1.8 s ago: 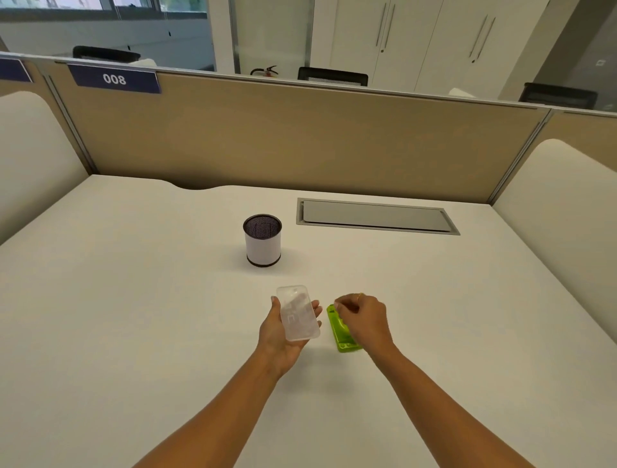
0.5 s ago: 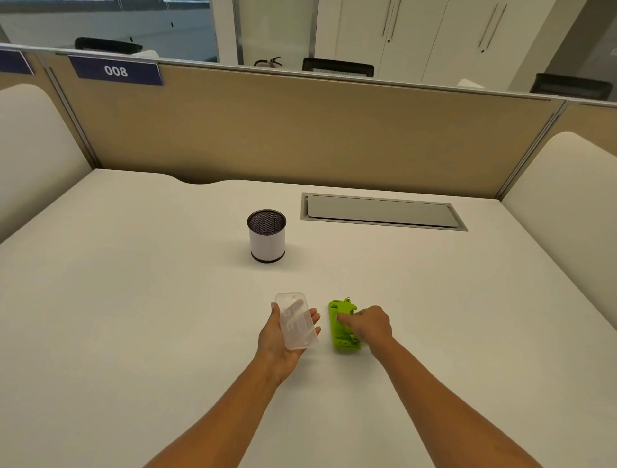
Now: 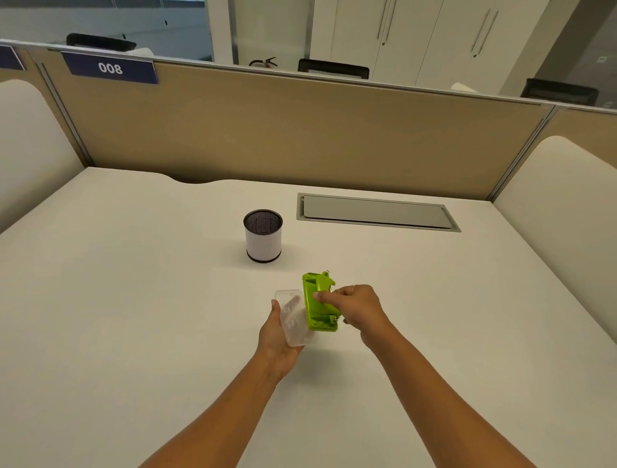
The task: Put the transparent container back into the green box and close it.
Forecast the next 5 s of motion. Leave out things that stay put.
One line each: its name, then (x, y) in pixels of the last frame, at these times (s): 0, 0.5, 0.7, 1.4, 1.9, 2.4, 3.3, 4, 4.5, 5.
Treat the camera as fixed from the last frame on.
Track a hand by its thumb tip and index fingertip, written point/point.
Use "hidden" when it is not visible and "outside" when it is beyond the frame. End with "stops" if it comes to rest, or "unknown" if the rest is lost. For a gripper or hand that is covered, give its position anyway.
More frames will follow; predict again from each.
green box-shaped hole punch: (320, 302) (302, 314) (302, 317) (302, 318) (301, 317) (298, 321) (312, 330) (317, 328) (323, 330) (319, 323)
left hand: (276, 300)/(302, 296) (280, 299)/(310, 298) (282, 298)/(309, 299) (280, 300)/(309, 302) (282, 298)/(308, 300) (285, 301)/(300, 297) (294, 299)/(303, 298) (302, 316)/(308, 316) (311, 332)/(313, 331) (306, 329)/(306, 324)
right hand: (313, 292)/(328, 299) (290, 307)/(310, 313) (290, 309)/(312, 315) (294, 311)/(309, 315) (291, 310)/(311, 315) (316, 289)/(319, 298) (320, 300)/(316, 300) (327, 301)/(322, 300) (333, 305)/(331, 306) (333, 303)/(325, 302)

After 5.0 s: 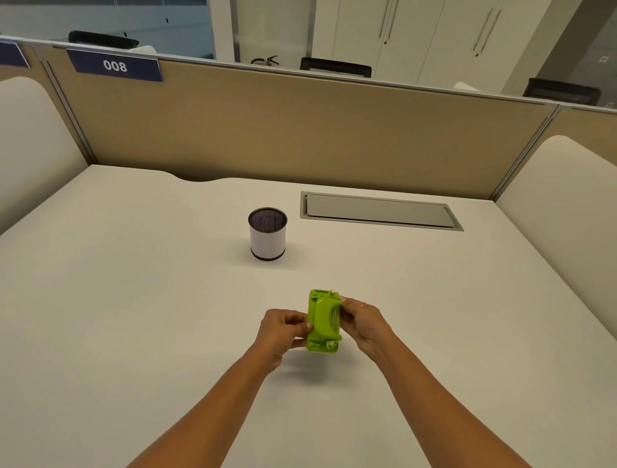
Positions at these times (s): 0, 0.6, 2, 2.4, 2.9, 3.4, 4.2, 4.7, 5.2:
green box-shaped hole punch: (324, 320) (312, 307) (311, 302) (313, 298) (314, 297) (307, 299) (314, 314) (310, 325) (304, 337)
left hand: (310, 326)/(311, 321) (301, 314)/(302, 312) (306, 320)/(303, 315) (302, 318)/(304, 319) (297, 317)/(302, 317) (291, 312)/(296, 312) (303, 330)/(308, 326) (289, 296)/(297, 298) (291, 300)/(296, 303)
right hand: (337, 301)/(329, 299) (327, 323)/(322, 325) (324, 325)/(320, 325) (322, 324)/(316, 322) (317, 323)/(311, 321) (317, 325)/(313, 321) (324, 304)/(322, 299) (318, 312)/(314, 308) (314, 320)/(303, 302)

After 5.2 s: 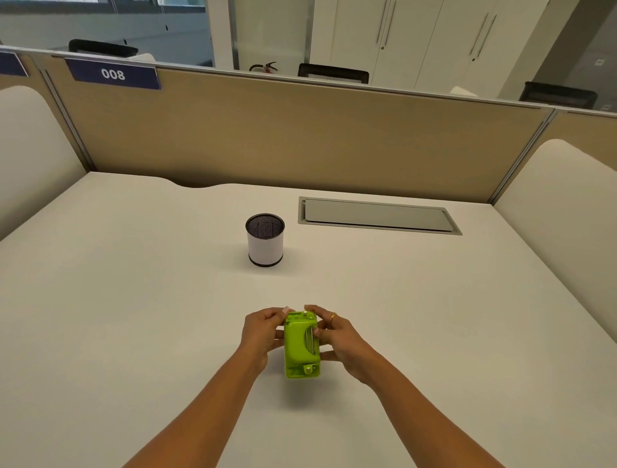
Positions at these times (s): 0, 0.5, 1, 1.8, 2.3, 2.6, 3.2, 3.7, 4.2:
green box-shaped hole punch: (302, 344) (303, 355) (314, 345) (315, 339) (316, 335) (319, 335) (337, 326) stops
left hand: (289, 307)/(294, 310) (296, 313)/(299, 314) (305, 314)/(315, 312) (303, 323)/(308, 308) (303, 321)/(309, 305) (305, 321)/(310, 307) (296, 312)/(295, 307) (293, 315)/(294, 311) (291, 313)/(292, 307)
right hand: (312, 327)/(301, 308) (314, 319)/(307, 326) (325, 315)/(322, 318) (306, 314)/(324, 316) (303, 321)/(330, 305) (305, 322)/(330, 313) (324, 315)/(351, 309) (324, 318)/(352, 316) (329, 316)/(344, 317)

